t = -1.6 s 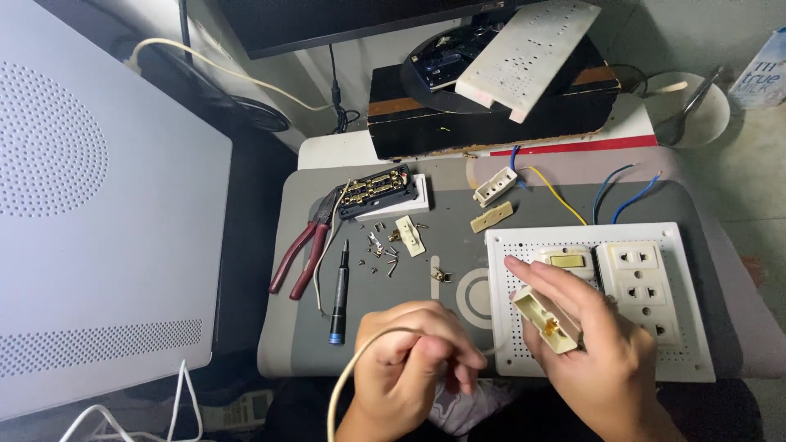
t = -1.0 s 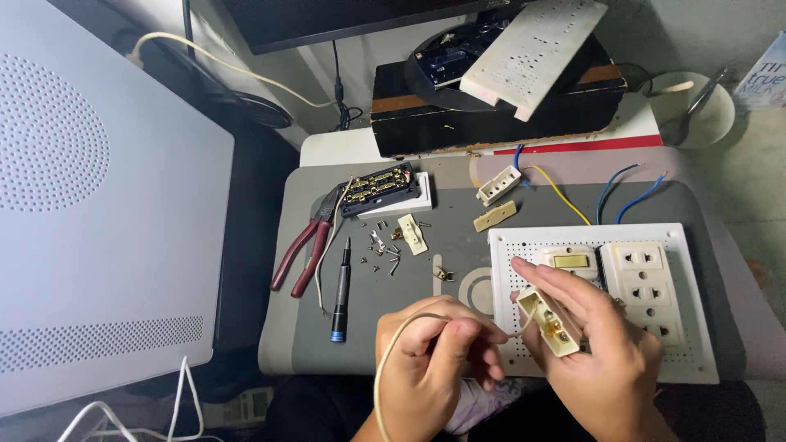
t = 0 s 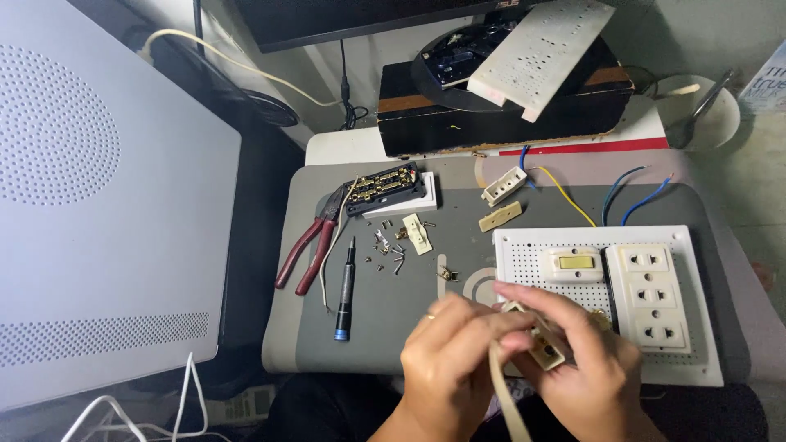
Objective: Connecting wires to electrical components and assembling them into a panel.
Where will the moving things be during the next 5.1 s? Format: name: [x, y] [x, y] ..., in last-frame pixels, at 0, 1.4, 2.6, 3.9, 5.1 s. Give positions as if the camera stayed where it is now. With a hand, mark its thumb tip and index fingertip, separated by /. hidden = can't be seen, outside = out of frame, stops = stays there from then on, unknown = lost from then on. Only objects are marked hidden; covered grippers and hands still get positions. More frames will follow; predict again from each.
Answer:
cream fuse holder with brass contacts: [538, 338] [625, 332] [550, 376] [538, 368] [543, 374]
cream insulated wire: [501, 387] [461, 305] [509, 359] [487, 348] [406, 310]
left hand: [523, 337]/[528, 318] [418, 318]/[412, 327] [509, 361]/[505, 361] [507, 351]/[500, 353] [543, 380]/[542, 348]
right hand: [505, 339]/[517, 287] [573, 338]/[605, 309] [517, 392]/[548, 388] [537, 392]/[550, 371] [555, 383]/[546, 370]

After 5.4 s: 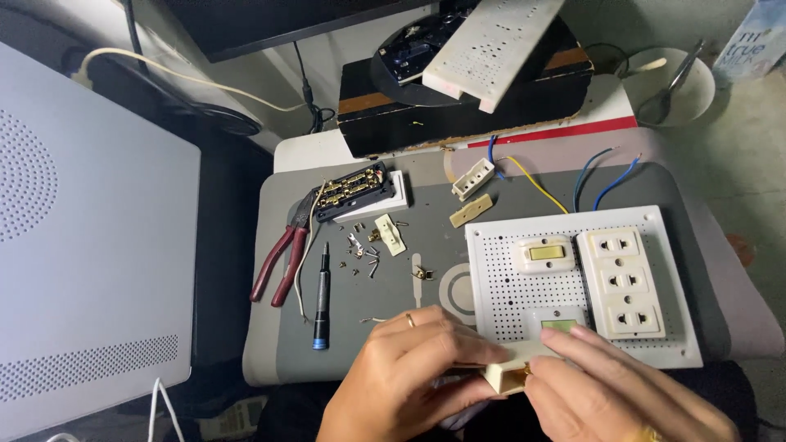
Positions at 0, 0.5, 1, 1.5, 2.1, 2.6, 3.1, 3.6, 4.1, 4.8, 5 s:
cream fuse holder with brass contacts: [513, 370] [523, 368] [518, 378] [518, 373] [511, 373] [503, 372] [504, 377] [491, 371] [511, 388] [508, 355] [507, 363]
cream insulated wire: [375, 320] [390, 319] [458, 371] [458, 374] [452, 371] [445, 364] [447, 386] [449, 411] [451, 440] hidden hidden
left hand: [503, 390]/[496, 357] [512, 389]/[512, 359] [502, 405]/[496, 367] [492, 400]/[493, 364] [488, 399]/[483, 364] [483, 396]/[476, 357] [480, 400]/[476, 361] [482, 392]/[477, 358] [502, 423]/[499, 384] [488, 380]/[483, 343] [484, 373]/[484, 345]
right hand: [542, 347]/[530, 370] [577, 381]/[533, 378] [525, 376]/[506, 382] [532, 388]/[515, 375] [516, 394]/[497, 374] [505, 382]/[492, 378] [513, 390]/[495, 389] [506, 381]/[505, 347] [518, 401]/[519, 388] [504, 367]/[500, 351] [508, 392]/[499, 362]

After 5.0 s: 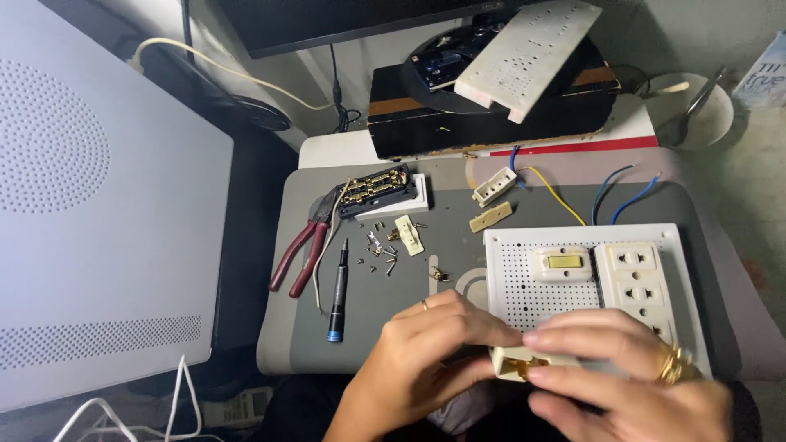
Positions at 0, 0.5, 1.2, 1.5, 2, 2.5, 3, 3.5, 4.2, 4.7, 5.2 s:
cream fuse holder with brass contacts: [531, 365] [542, 386] [529, 373] [532, 361] [529, 347] [534, 347] [527, 352] [525, 361] [533, 362] [531, 348] [531, 339]
cream insulated wire: hidden hidden [506, 344] [490, 360] [443, 336] [451, 329] [454, 323] [454, 315] [457, 310] [458, 302] [459, 298]
black screwdriver with blue cap: [339, 292] [339, 292] [339, 292] [339, 292] [341, 277] [324, 270] [470, 369] [483, 378] [494, 391] [506, 375] [502, 357]
left hand: [509, 371]/[509, 346] [514, 388]/[518, 359] [493, 358]/[496, 347] [491, 341]/[484, 332] [354, 300]/[326, 289] [328, 282]/[338, 248] [459, 419]/[445, 405] [497, 403]/[464, 385] [513, 429]/[521, 346] [520, 424]/[504, 352] [507, 391]/[505, 339]
right hand: [530, 393]/[522, 363] [546, 398]/[515, 351] [515, 397]/[497, 338] [519, 375]/[499, 330] [514, 349]/[489, 313] [516, 348]/[490, 309] [504, 354]/[486, 310] [505, 353]/[479, 316] [499, 357]/[487, 320] [514, 342]/[493, 312] [510, 343]/[493, 308]

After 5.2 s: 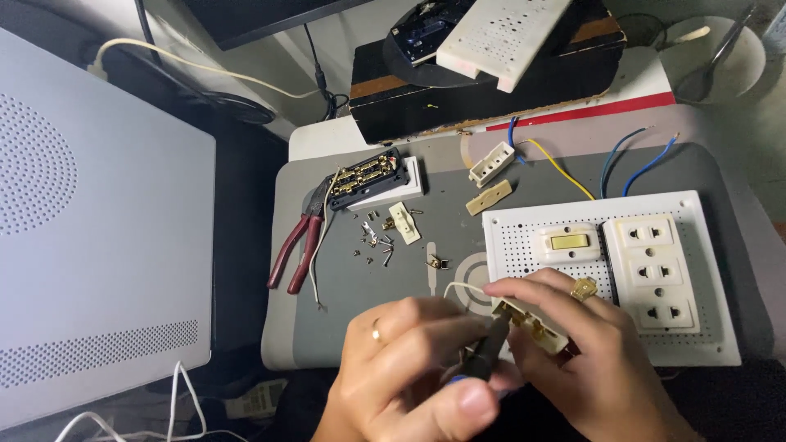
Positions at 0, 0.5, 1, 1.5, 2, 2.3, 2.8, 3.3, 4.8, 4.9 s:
cream fuse holder with brass contacts: [532, 324] [534, 321] [536, 323] [534, 330] [533, 336] [536, 344] [527, 351] [532, 346] [513, 354] [511, 355]
cream insulated wire: [454, 285] [465, 286] [469, 289] [474, 352] [481, 355] [484, 333] [478, 340] [455, 331] hidden hidden
black screwdriver with blue cap: [485, 352] [469, 335] [445, 279] [453, 291] [449, 312] [449, 319] [445, 326] [459, 304] [446, 360] [447, 361]
left hand: [485, 392]/[491, 331] [480, 367]/[444, 356] [483, 306]/[466, 283] [485, 305]/[458, 305] [478, 323]/[451, 324] [475, 327]/[452, 329] [465, 334]/[457, 338] [508, 388]/[493, 300] [500, 371]/[510, 340] [501, 374]/[510, 343]
right hand: [509, 330]/[492, 294] [517, 324]/[493, 288] [520, 323]/[499, 291] [519, 339]/[496, 302] [530, 335]/[494, 333] [529, 340]/[496, 340] [525, 348]/[492, 352] [528, 348]/[496, 339] [545, 371]/[511, 350] [547, 376]/[513, 352]

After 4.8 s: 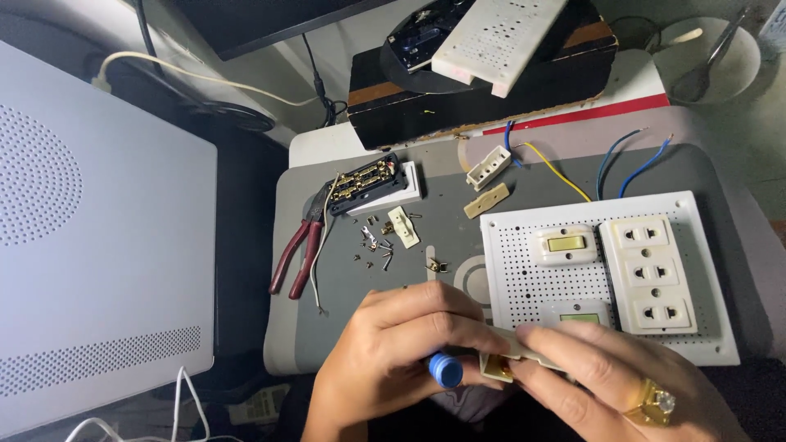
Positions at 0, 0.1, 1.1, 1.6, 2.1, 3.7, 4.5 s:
cream fuse holder with brass contacts: [510, 359] [507, 359] [505, 360] [501, 357] [498, 358] hidden [500, 390]
cream insulated wire: hidden hidden hidden [448, 350] [454, 357] hidden [470, 355]
black screwdriver with blue cap: [440, 366] [440, 367] [437, 360] [423, 414] [455, 385] [435, 370] hidden
left hand: [495, 376]/[505, 345] [495, 378]/[505, 348] [490, 401]/[499, 347] [378, 431]/[402, 441] [459, 399]/[457, 406] outside/[452, 441] outside/[470, 441]
right hand: [542, 375]/[509, 354] [544, 380]/[510, 356] [538, 387]/[515, 363] [536, 392]/[506, 367] [528, 402]/[509, 376] [507, 375]/[534, 389] [526, 430]/[499, 389]

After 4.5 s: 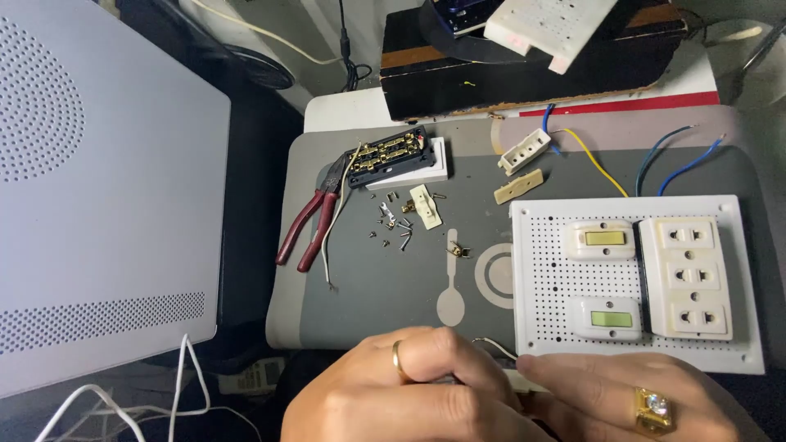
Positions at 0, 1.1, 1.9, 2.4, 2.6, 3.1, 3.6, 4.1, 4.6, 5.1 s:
cream fuse holder with brass contacts: [522, 382] [525, 338] [548, 355] [549, 358] [545, 357] [544, 362] [543, 360] [562, 365] [553, 342] [615, 346]
cream insulated wire: [491, 344] hidden [482, 338] [467, 340] [466, 343] [470, 334] [470, 333] [486, 324] [479, 313] [541, 334]
black screwdriver with blue cap: hidden [517, 419] [506, 402] [509, 389] [508, 392] [504, 390] [500, 387] [496, 385] [467, 371] [487, 324]
left hand: outside/[530, 440] [523, 395]/[548, 382] [523, 416]/[523, 399] [505, 417]/[506, 412] [503, 418]/[510, 415] [517, 408]/[528, 402] [512, 427]/[530, 389] [519, 416]/[521, 396] [526, 420]/[534, 391] [538, 356]/[537, 317]
right hand: [549, 424]/[520, 380] [558, 402]/[534, 345] [540, 374]/[560, 347] [538, 376]/[573, 344] [527, 344]/[560, 331] [544, 416]/[559, 364] [537, 400]/[555, 362] [555, 414]/[578, 364] [536, 358]/[572, 346] [626, 379]/[647, 337]

